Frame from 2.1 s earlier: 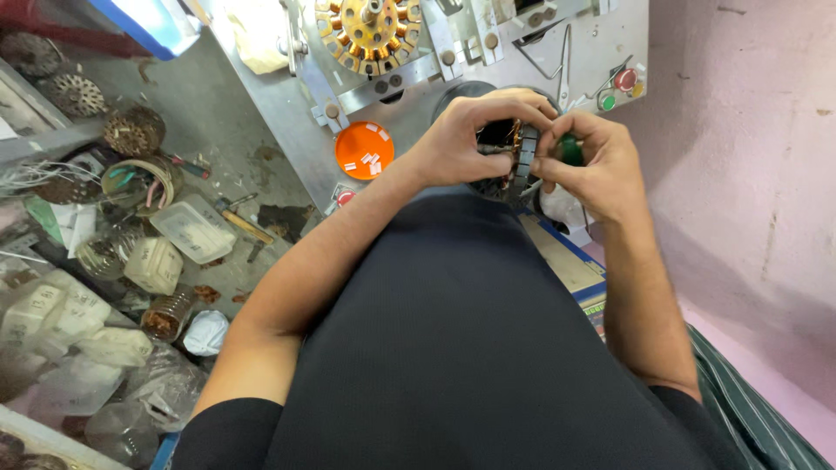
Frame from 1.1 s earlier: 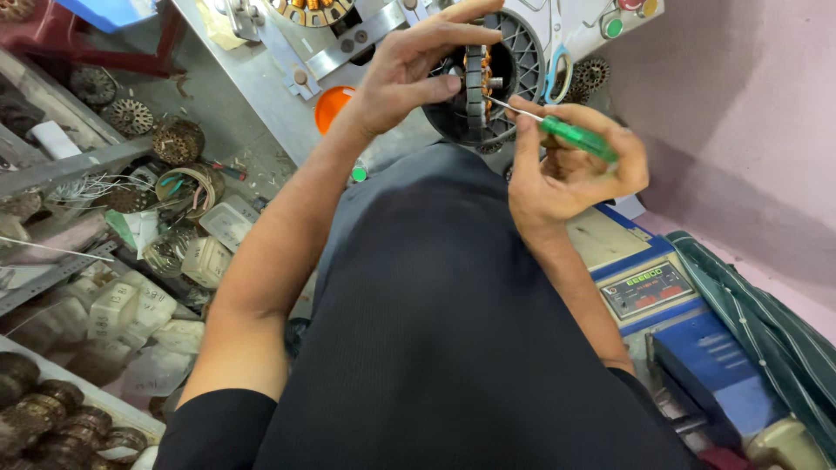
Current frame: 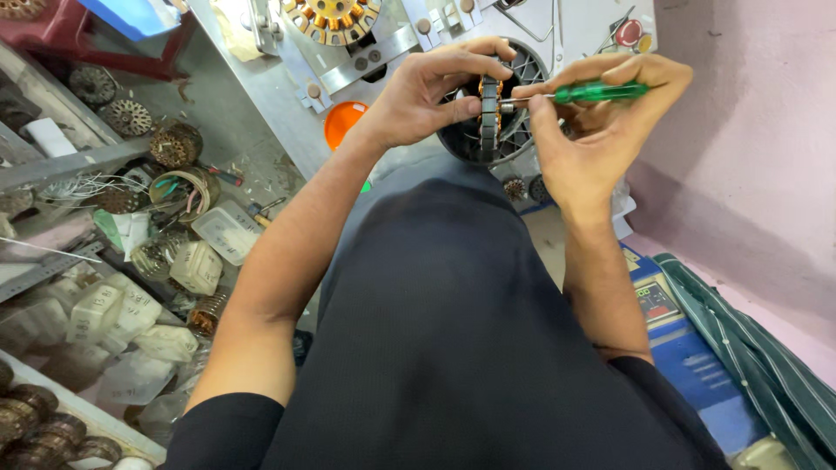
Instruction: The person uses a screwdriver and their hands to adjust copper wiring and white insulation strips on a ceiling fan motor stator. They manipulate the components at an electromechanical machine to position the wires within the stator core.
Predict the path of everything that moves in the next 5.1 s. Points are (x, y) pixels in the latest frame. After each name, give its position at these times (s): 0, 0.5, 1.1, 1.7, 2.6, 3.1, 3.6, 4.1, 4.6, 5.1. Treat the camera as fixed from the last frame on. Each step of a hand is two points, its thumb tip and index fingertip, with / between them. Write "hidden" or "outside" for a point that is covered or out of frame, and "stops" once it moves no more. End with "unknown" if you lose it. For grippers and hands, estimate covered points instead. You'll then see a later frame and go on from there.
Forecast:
copper-wound fan stator with shaft: (490, 115) (477, 109) (469, 117) (468, 119) (490, 131) (490, 131) (490, 131) (490, 131) (468, 119) (461, 91)
green-handled screwdriver: (575, 95) (572, 86) (526, 136) (534, 84) (582, 106) (569, 159) (522, 210) (525, 202) (538, 168) (524, 163)
small white insulation strip: hidden hidden hidden hidden hidden (396, 144) (464, 183) (486, 172) (498, 127) (496, 115)
left hand: (481, 114)/(501, 77) (480, 112)/(500, 78) (479, 114)/(497, 81) (466, 107)/(489, 73) (366, 143)/(367, 133) (395, 146)/(387, 140) (455, 187)/(453, 173) (480, 173)/(479, 156) (501, 157)/(500, 66) (474, 116)/(490, 74)
right hand: (540, 92)/(612, 86) (541, 83)/(603, 68) (504, 127)/(535, 151) (498, 101)/(503, 90) (557, 94)/(568, 74) (540, 135)/(536, 124) (477, 187)/(474, 173) (499, 168)/(503, 163) (505, 133)/(513, 125) (498, 126)/(510, 117)

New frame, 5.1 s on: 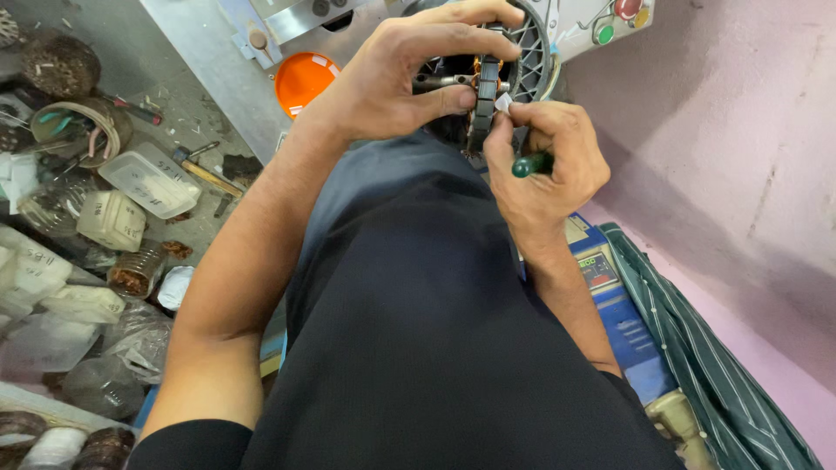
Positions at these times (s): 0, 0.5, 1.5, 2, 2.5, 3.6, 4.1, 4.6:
copper-wound fan stator with shaft: (486, 91) (490, 82) (474, 116) (484, 114) (494, 120) (502, 129) stops
green-handled screwdriver: (530, 164) (527, 162) (573, 103) (557, 92) (580, 125) (560, 143) (589, 128) (559, 150)
left hand: (479, 105)/(504, 54) (480, 98)/(500, 66) (476, 134)/(500, 76) (488, 137)/(511, 36) (482, 166)/(527, 33) (483, 126)/(516, 87) (484, 123)/(510, 94) (486, 117)/(517, 70)
right hand: (502, 115)/(521, 110) (506, 115)/(513, 103) (500, 122)/(514, 103) (517, 127)/(560, 57) (560, 120)/(636, 113) (529, 125)/(594, 135) (555, 115)/(636, 109) (536, 135)/(584, 151)

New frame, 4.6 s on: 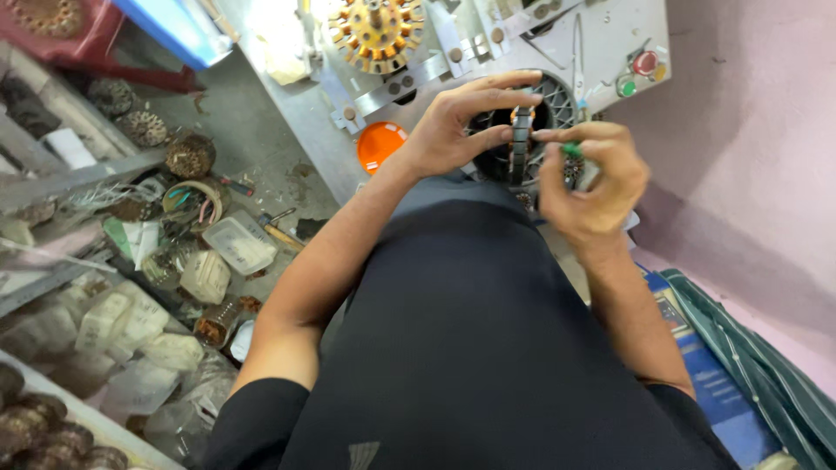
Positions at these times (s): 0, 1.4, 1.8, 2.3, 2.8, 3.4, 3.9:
green-handled screwdriver: (570, 149) (539, 198) (530, 202) (564, 173) (558, 174) (558, 160) (580, 141)
small white insulation strip: hidden (495, 195) (500, 200) (536, 145) (529, 139) hidden hidden
left hand: (512, 137)/(532, 97) (490, 199)/(489, 180) (493, 200)/(493, 189) (505, 146)/(520, 96) (508, 152)/(530, 111) (511, 149)/(529, 118) (510, 167)/(534, 123)
right hand: (552, 143)/(587, 142) (507, 192)/(510, 183) (509, 194)/(515, 188) (539, 155)/(552, 147) (534, 145)/(542, 138) (531, 152)/(534, 138) (531, 161)/(538, 144)

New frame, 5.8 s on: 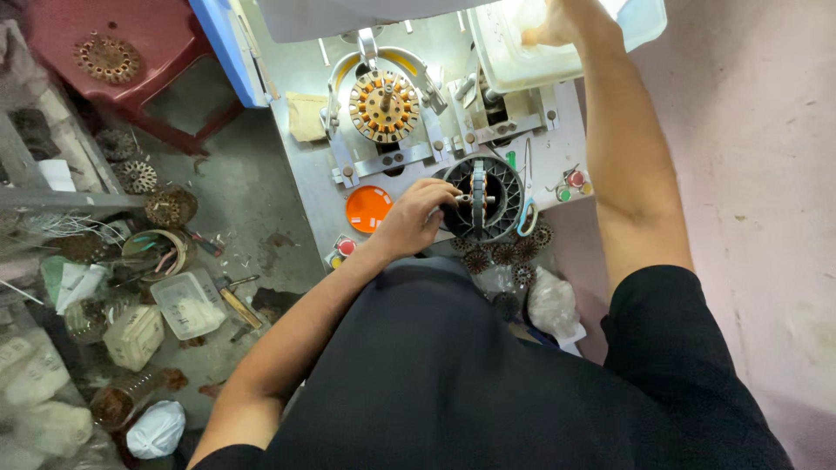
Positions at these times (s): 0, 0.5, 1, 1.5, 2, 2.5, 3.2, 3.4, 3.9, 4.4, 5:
copper-wound fan stator with shaft: (478, 197) (473, 199) (449, 195) (424, 169) (424, 169) (424, 169) (424, 169) (424, 169) (413, 184) (404, 185) (392, 181)
bunch of white insulation strips: hidden (591, 23) outside (485, 203) (446, 240) hidden hidden hidden hidden hidden hidden
small white insulation strip: hidden hidden hidden hidden hidden (412, 204) (447, 199) (446, 205) (427, 187) (413, 188) (419, 189)
left hand: (439, 216)/(452, 204) (426, 200)/(424, 178) (417, 194)/(424, 191) (433, 202)/(435, 178) (425, 227)/(426, 211) (402, 212)/(410, 197) (440, 207)/(438, 197) (440, 214)/(440, 205) (423, 207)/(403, 194) (413, 211)/(402, 201) (412, 207)/(397, 204)
right hand: (527, 27)/(538, 2) (568, 36)/(565, 26) outside (503, 156)/(482, 205) (473, 198)/(431, 216) (441, 212)/(436, 209) (457, 206)/(459, 197) (452, 209)/(452, 200) (433, 191)/(436, 177) (420, 189)/(419, 182) (424, 192)/(426, 183)

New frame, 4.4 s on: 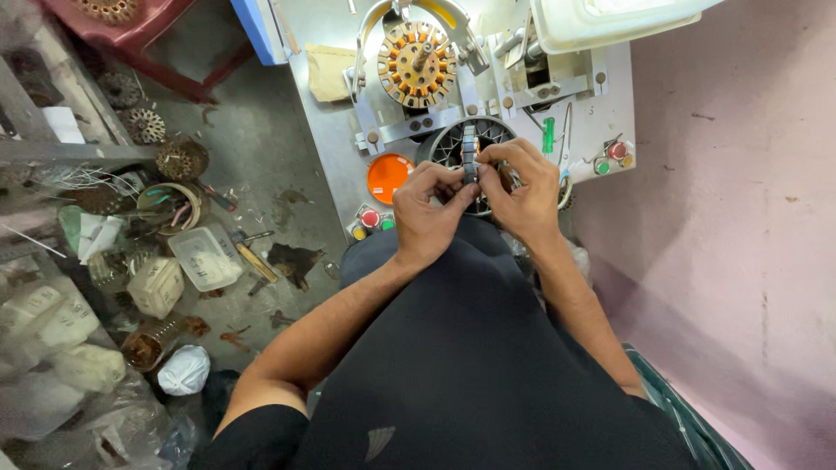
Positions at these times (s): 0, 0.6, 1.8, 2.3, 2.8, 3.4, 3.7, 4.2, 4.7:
copper-wound fan stator with shaft: (470, 159) (462, 156) (480, 145) stops
bunch of white insulation strips: hidden hidden (500, 215) (499, 204) (515, 217) (515, 217) (518, 217) (523, 217) hidden
left hand: (475, 188)/(462, 176) (476, 183)/(460, 180) (479, 204)/(484, 193) (477, 193)/(475, 187) (446, 183)/(442, 184) (452, 181)/(450, 183) (465, 186)/(458, 182) (471, 181)/(465, 175) (473, 185)/(466, 179)
right hand: (486, 163)/(486, 155) (486, 166)/(489, 156) (529, 163)/(474, 157) (522, 160)/(473, 161) (537, 147)/(529, 207) (475, 195)/(486, 181) (483, 185)/(488, 176) (543, 151)/(532, 206) (534, 149)/(526, 200)

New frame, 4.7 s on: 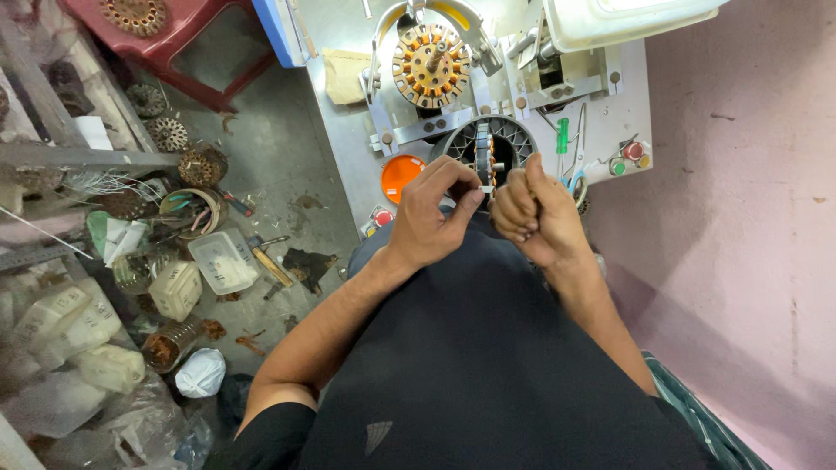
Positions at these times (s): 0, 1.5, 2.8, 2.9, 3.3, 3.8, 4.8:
copper-wound fan stator with shaft: (485, 157) (485, 157) (482, 172) (481, 172) (480, 170) (484, 171) (486, 175)
small white insulation strip: (486, 189) (485, 188) hidden hidden hidden (497, 172) (488, 175)
left hand: (479, 190)/(472, 185) (476, 197)/(476, 189) (502, 220)/(484, 145) (502, 220)/(484, 146) (497, 218)/(485, 151) (473, 182)/(470, 164) (476, 182)/(474, 172)
right hand: (539, 156)/(532, 205) (493, 191)/(493, 172) (497, 175)/(496, 165) (499, 179)/(495, 168) (501, 177)/(493, 166) (507, 179)/(510, 167) (505, 183)/(499, 171)

